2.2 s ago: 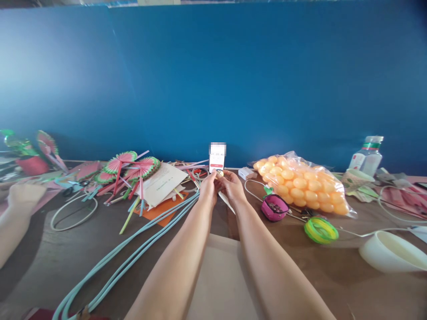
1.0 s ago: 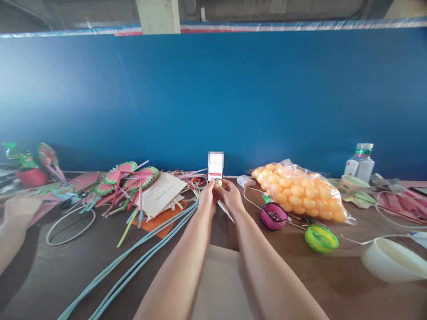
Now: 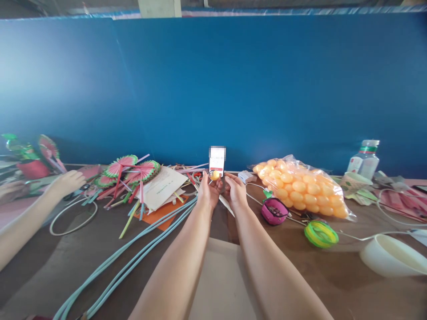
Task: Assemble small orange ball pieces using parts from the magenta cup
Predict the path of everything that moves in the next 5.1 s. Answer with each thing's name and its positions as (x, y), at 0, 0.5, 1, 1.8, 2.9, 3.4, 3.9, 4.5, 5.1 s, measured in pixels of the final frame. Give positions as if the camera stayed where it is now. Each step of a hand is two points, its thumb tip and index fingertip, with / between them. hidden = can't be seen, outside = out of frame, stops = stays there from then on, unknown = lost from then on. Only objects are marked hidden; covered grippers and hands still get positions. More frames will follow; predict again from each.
right hand: (225, 177)/(226, 174) (227, 176)/(227, 175) (227, 175)/(228, 176) (232, 175)/(231, 178) (283, 214)/(277, 214) (276, 200)/(275, 201) (237, 173)/(240, 171) (226, 179)/(229, 179) (224, 180)/(226, 178)

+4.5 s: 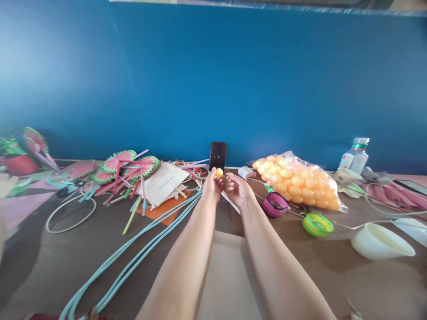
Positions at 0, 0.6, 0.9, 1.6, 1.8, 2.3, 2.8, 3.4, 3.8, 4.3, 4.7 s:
small orange ball: (219, 173) (219, 173) (223, 173) (225, 173) (225, 173) (226, 173) (226, 173) (225, 173) (222, 174) (209, 175) (211, 177)
left hand: (214, 168)/(219, 173) (216, 169)/(219, 169) (220, 168)/(222, 170) (225, 169)/(224, 172) (226, 168)/(224, 172) (227, 168)/(225, 171) (227, 168)/(225, 171) (228, 169)/(225, 172) (225, 169)/(222, 172) (207, 170)/(207, 174) (208, 171)/(208, 174)
right hand: (229, 175)/(233, 175) (229, 176)/(230, 174) (230, 174)/(230, 175) (229, 174)/(229, 174) (229, 175)/(229, 174) (229, 175)/(230, 175) (229, 175)/(230, 175) (229, 175)/(230, 176) (224, 174)/(227, 177) (217, 168)/(217, 165) (231, 168)/(221, 159)

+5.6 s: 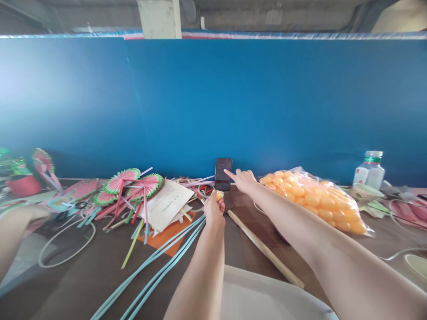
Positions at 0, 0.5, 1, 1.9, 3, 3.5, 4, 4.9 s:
right hand: (238, 179)/(225, 170) (243, 178)/(230, 165) (242, 180)/(228, 168) (242, 183)/(232, 173) (232, 195)/(232, 194) unknown

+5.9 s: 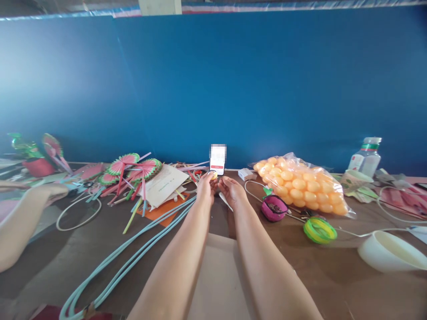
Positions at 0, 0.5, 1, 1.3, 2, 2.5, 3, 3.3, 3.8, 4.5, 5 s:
left hand: (213, 171)/(212, 173) (213, 168)/(215, 170) (212, 167)/(215, 170) (212, 167)/(215, 170) (216, 167)/(217, 165) (217, 169)/(216, 164) (217, 169)/(217, 165) (217, 169)/(218, 166) stops

